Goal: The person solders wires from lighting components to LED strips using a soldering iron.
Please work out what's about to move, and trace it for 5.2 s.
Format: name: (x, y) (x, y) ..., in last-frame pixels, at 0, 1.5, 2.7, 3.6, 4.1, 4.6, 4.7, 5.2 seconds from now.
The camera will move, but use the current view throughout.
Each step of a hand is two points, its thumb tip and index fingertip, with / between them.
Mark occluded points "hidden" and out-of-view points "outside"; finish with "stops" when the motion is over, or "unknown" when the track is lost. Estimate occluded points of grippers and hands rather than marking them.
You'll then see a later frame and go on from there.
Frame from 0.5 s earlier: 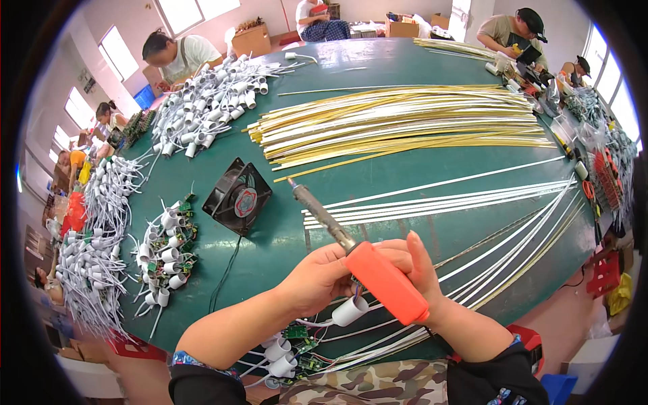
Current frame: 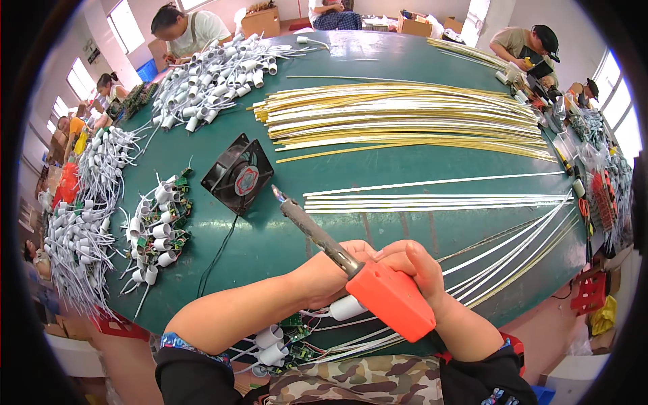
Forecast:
orange soldering gun: (385, 294) (450, 212) (396, 225) (369, 236) (376, 234) (384, 231) stops
white lamp end cap with cable and circuit board: (346, 308) (246, 296) (249, 280) (250, 274) (251, 273) (261, 257) (262, 254) (265, 247)
left hand: (376, 252)/(376, 260) (279, 226)/(277, 218) (295, 218)/(299, 212) (293, 219)/(298, 214) (292, 219)/(298, 214) (295, 218)/(299, 212) (294, 217)/(297, 210) (289, 213)/(289, 204)
right hand: (377, 288)/(403, 243) (411, 254)/(417, 238) (387, 257)/(388, 228) (364, 267)/(368, 234) (368, 266)/(373, 233) (374, 264)/(381, 232) (375, 265)/(381, 233) (378, 265)/(385, 236)

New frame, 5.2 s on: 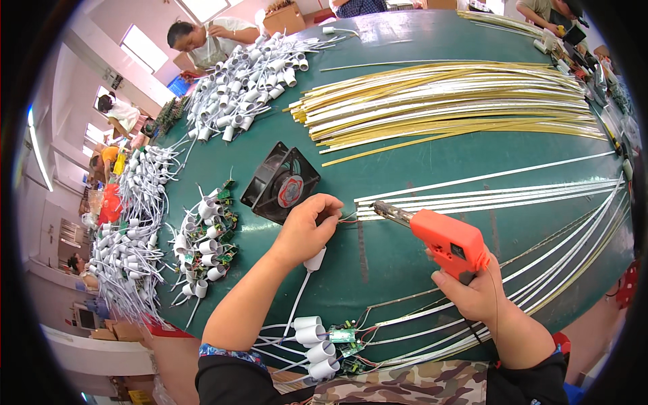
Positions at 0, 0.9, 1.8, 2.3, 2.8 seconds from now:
orange soldering gun: (447, 239) (449, 236) (449, 236) (432, 239) (426, 242)
white lamp end cap with cable and circuit board: (315, 258) (310, 274) (304, 283) stops
left hand: (339, 220)/(338, 211) (341, 219)/(343, 216) (344, 224)/(347, 219) stops
right hand: (436, 276)/(442, 242) (438, 275)/(445, 240) (438, 273)/(443, 238) (423, 274)/(429, 235) (421, 276)/(426, 238)

